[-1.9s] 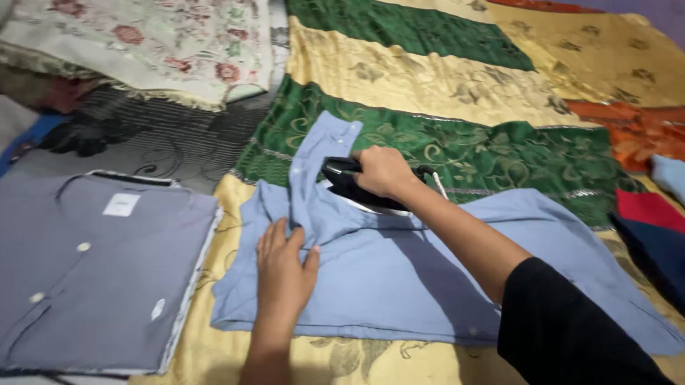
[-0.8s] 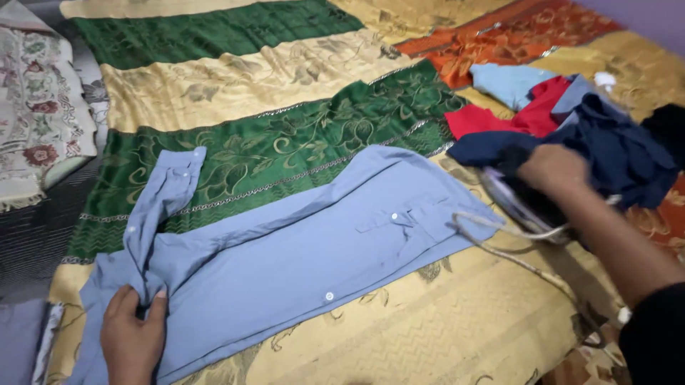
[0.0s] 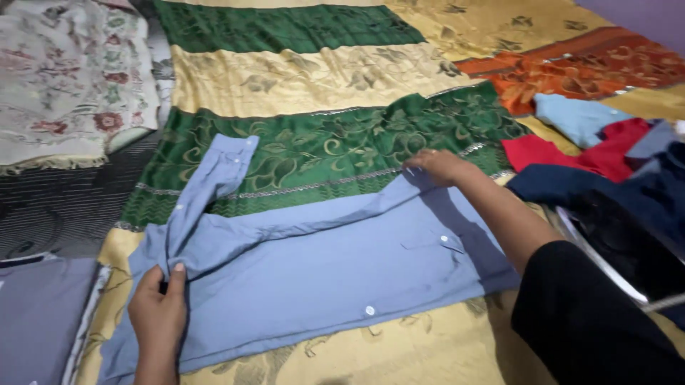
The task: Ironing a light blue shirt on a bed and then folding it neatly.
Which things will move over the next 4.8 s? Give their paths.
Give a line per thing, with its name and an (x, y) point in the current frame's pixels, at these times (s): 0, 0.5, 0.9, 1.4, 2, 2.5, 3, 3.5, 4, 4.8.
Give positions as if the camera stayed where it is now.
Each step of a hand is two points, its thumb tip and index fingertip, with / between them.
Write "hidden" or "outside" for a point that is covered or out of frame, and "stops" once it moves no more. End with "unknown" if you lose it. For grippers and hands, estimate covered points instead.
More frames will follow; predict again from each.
black clothes iron: (619, 251) (619, 251) (619, 251) (619, 251) (619, 251) (619, 251) (601, 238) (586, 222) (493, 216) (535, 229)
left hand: (180, 267)/(171, 279) (162, 261)/(166, 263) (172, 259)/(166, 281) (180, 260)/(171, 273) (173, 261)/(164, 281) (178, 261)/(166, 285) (178, 261)/(166, 287) (182, 263)/(171, 281) (181, 264)/(171, 278) (180, 265)/(168, 293)
right hand: (430, 176)/(405, 167) (474, 185)/(461, 179) (495, 204)/(485, 190) (469, 178)/(467, 168) (484, 163)/(488, 164) (472, 175)/(483, 165) (585, 186)/(613, 171) (579, 187)/(594, 184) (478, 183)/(491, 176) (522, 198)/(534, 192)

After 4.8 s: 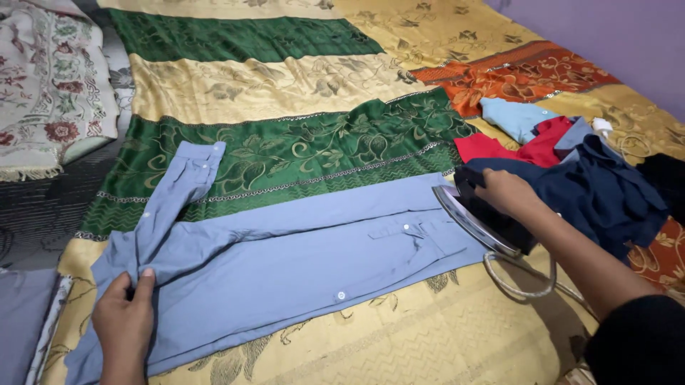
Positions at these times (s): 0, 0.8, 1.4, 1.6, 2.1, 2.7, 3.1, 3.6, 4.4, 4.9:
black clothes iron: (487, 212) (478, 192) (401, 202) (386, 201) (330, 209) (270, 214) (315, 207) (412, 190) (522, 210) (538, 214)
left hand: (149, 272)/(137, 302) (147, 271)/(135, 295) (140, 278)/(132, 295) (139, 276)/(132, 293) (135, 274)/(129, 300) (137, 275)/(128, 302) (135, 276)/(126, 304) (131, 280)/(119, 310) (134, 281)/(135, 296) (147, 270)/(137, 288)
right hand: (477, 189)/(487, 183) (470, 174)/(477, 157) (393, 190)/(390, 171) (383, 189)/(379, 170) (329, 198)/(324, 180) (256, 206)/(257, 192) (302, 195)/(305, 183) (404, 178)/(405, 164) (516, 184)/(535, 184) (500, 179)/(527, 159)

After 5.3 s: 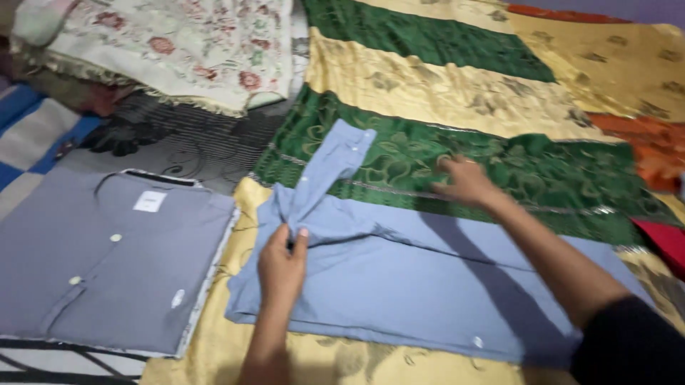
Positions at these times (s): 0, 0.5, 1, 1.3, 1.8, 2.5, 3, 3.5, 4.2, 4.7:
light blue button shirt: (428, 278) (382, 258) (403, 260) (437, 268) (508, 335) (483, 281) (451, 274) (461, 278) (477, 277) (455, 273)
left hand: (304, 229)/(294, 231) (307, 228)/(296, 224) (312, 233)/(299, 229) (317, 237)/(300, 223) (306, 265)/(335, 257) (332, 201)/(322, 199) (351, 193)/(339, 193) (372, 223)/(353, 210) (431, 235)/(408, 209) (402, 235)/(376, 210)
right hand: (434, 186)/(438, 173) (355, 134)/(363, 117) (386, 105)/(392, 100) (496, 149)/(498, 136) outside (627, 261)/(617, 251) (555, 251)/(553, 255) (561, 249)/(576, 244) (538, 245)/(550, 232) (472, 262)/(485, 227)

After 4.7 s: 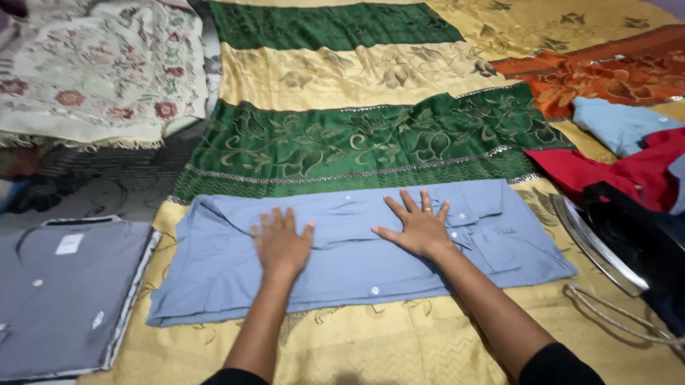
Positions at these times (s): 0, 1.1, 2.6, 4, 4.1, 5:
black clothes iron: (612, 235) (599, 232) (404, 221) (396, 216) (397, 221) (390, 223)
left hand: (310, 225)/(287, 207) (313, 236)/(300, 214) (315, 245)/(314, 222) stops
right hand: (375, 233)/(387, 198) (602, 209)/(619, 190) (393, 192)/(401, 178) (383, 190)/(391, 179) (386, 194)/(394, 182) (379, 196)/(382, 187)

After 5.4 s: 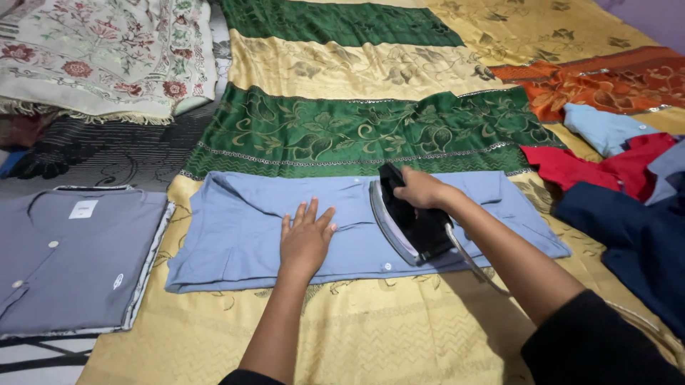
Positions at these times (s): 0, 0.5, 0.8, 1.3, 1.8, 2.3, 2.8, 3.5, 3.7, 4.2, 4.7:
black clothes iron: (409, 219) (413, 224) (402, 204) (413, 201) (432, 218) (386, 209) (358, 193) (338, 188) (321, 189) (293, 182) (355, 190)
left hand: (334, 227)/(332, 207) (337, 227)/(333, 208) (335, 226)/(333, 207) (335, 227)/(332, 207) (334, 225)/(325, 208) (314, 220)/(288, 204) (315, 219)/(272, 194) (317, 217)/(271, 200) (318, 216)/(267, 201) (314, 214)/(258, 195) (315, 216)/(257, 193)
right hand: (397, 193)/(403, 182) (400, 199)/(407, 189) (390, 178)/(399, 167) (401, 177)/(409, 162) (421, 196)/(422, 184) (380, 195)/(370, 168) (350, 175)/(344, 153) (332, 175)/(322, 154) (318, 174)/(306, 153) (282, 167)/(272, 145) (346, 172)/(341, 153)

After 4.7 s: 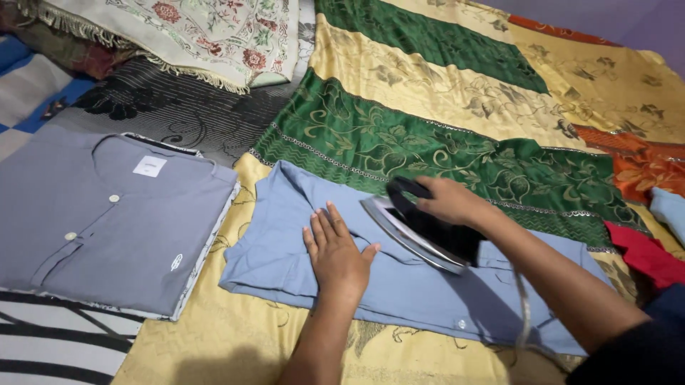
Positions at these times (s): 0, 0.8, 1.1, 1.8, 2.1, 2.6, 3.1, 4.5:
black clothes iron: (423, 227) (439, 238) (417, 225) (452, 253) (430, 233) (395, 212) (361, 202) (418, 260)
left hand: (379, 247)/(326, 204) (378, 249)/(326, 208) (377, 247)/(326, 207) (378, 249)/(326, 208) (372, 247)/(329, 217) (371, 243)/(332, 215) (336, 230)/(333, 225) (331, 237)/(337, 222)
right hand: (421, 206)/(416, 182) (439, 220)/(433, 193) (414, 203)/(410, 184) (448, 232)/(442, 210) (432, 212)/(425, 189) (398, 195)/(387, 179) (356, 184)/(350, 170) (418, 243)/(413, 225)

